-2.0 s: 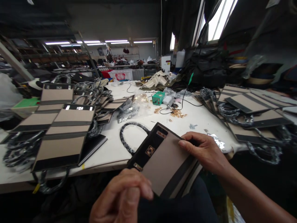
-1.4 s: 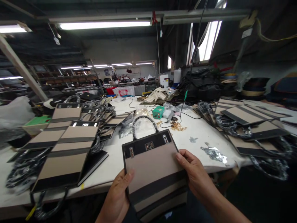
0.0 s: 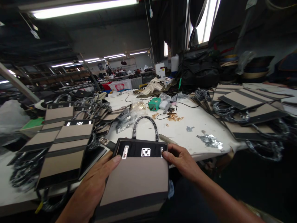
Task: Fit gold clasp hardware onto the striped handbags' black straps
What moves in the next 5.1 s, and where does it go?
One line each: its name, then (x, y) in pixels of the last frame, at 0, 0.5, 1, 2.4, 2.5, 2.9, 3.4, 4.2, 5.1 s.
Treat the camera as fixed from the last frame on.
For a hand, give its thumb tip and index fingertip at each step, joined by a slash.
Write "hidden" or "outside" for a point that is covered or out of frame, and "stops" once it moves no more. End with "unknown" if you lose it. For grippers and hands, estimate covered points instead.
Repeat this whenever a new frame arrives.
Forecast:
beige and black striped handbag: (138, 180) (136, 188) (135, 176) (161, 180) (165, 179) (165, 183) (160, 180) (155, 171) (152, 169)
left hand: (118, 156)/(119, 150) (135, 153)/(137, 150) (132, 144)/(130, 143) (131, 172)/(130, 171) (134, 176)/(134, 173) (137, 186)/(135, 178) (131, 175)/(132, 174) (131, 157)/(129, 159) (128, 155)/(124, 156)
right hand: (164, 152)/(167, 158) (166, 163)/(169, 168) (170, 154)/(170, 149) (175, 155)/(174, 151) (167, 146)/(164, 144) (163, 140)/(157, 138) (148, 138)/(148, 137) (147, 137)/(145, 134) (165, 158)/(162, 150)

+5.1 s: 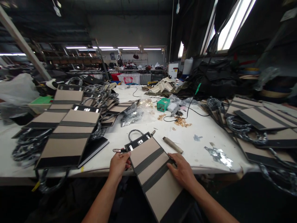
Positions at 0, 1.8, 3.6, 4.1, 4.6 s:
beige and black striped handbag: (155, 173) (100, 106) hidden hidden hidden
beige and black striped handbag: (262, 118) hidden (263, 111) outside outside
left hand: (132, 153)/(128, 153) (106, 154)/(107, 157) unknown
right hand: (170, 164)/(167, 155) (71, 72)/(77, 72) (257, 122)/(254, 120) outside unknown

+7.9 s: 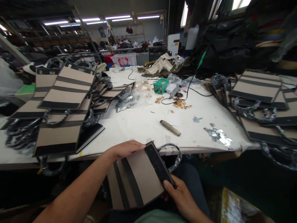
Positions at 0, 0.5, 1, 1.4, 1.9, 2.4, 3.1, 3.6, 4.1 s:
beige and black striped handbag: (137, 178) (141, 172) (136, 171) (134, 167) (135, 169) (134, 168) (134, 164) (134, 166) (135, 170)
left hand: (147, 147)/(148, 154) (152, 141)/(154, 141) (150, 147)/(153, 141) (156, 151)/(153, 139) stops
right hand: (165, 182)/(161, 188) (165, 172)/(161, 177) (165, 166)/(162, 169) (166, 151)/(165, 147) (159, 143)/(156, 139) (159, 143)/(155, 139) (162, 139)/(159, 135) (201, 118)/(198, 118) (173, 127)/(171, 128)

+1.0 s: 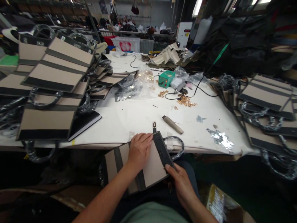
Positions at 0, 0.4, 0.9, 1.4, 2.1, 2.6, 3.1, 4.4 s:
beige and black striped handbag: (135, 166) (133, 162) (133, 164) (133, 163) (133, 159) (133, 161) (133, 164) (132, 166)
small narrow metal plate: hidden hidden hidden hidden hidden hidden (177, 124) (155, 135)
left hand: (151, 143)/(155, 137) (157, 148)/(155, 135) (157, 148)/(155, 137) (156, 149)/(155, 137) (155, 147)/(155, 136) (156, 147)/(155, 136) (156, 149)/(154, 137) (154, 141)/(155, 138)
right hand: (166, 164)/(162, 166) (170, 149)/(168, 145) (161, 140)/(158, 135) (160, 140)/(157, 135) (165, 136)/(162, 131) (205, 118)/(202, 118) (178, 125)/(175, 125) (156, 136)/(157, 137)

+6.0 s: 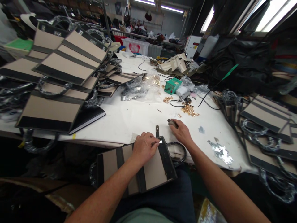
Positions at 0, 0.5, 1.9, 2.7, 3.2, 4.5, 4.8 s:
beige and black striped handbag: (135, 167) (135, 169) (136, 173) (135, 174) (136, 172) (140, 170) (137, 168)
tape-wrapped hand tool: (174, 125) (170, 133) (166, 133) (172, 132) (175, 132) (173, 129) (173, 129)
left hand: (157, 143)/(159, 143) (157, 143)/(160, 142) (156, 142)/(151, 144) (155, 141)/(150, 144) (156, 142)/(151, 144) (155, 138)/(153, 137) (167, 183)/(166, 161)
right hand: (172, 126)/(170, 121) (174, 119)/(174, 127) (159, 129)/(161, 137) unknown

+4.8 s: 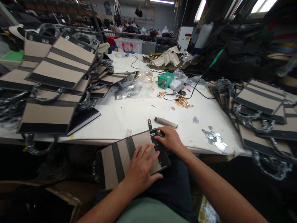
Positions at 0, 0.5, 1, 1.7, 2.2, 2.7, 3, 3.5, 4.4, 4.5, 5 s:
beige and black striped handbag: (131, 161) (130, 158) (125, 155) (128, 159) (129, 160) (128, 158) stops
small square metal plate: hidden hidden hidden (203, 130) (180, 134) (155, 145) stops
left hand: (160, 172)/(158, 152) (153, 172)/(159, 151) (152, 167)/(160, 150) (154, 171)/(159, 151) (154, 172)/(159, 151) (152, 171)/(159, 150) (152, 171)/(159, 148) (152, 171)/(159, 152) (154, 171)/(158, 151) (155, 173)/(159, 151) (156, 174)/(159, 151)
right hand: (156, 137)/(156, 131) (157, 137)/(157, 131) (207, 132)/(206, 130) (204, 131)/(204, 132) (181, 134)/(180, 134) (157, 145)/(155, 145) (156, 145)/(156, 146) (157, 144)/(155, 146) (159, 145)/(158, 144) (159, 144)/(158, 142) (161, 127)/(161, 121)

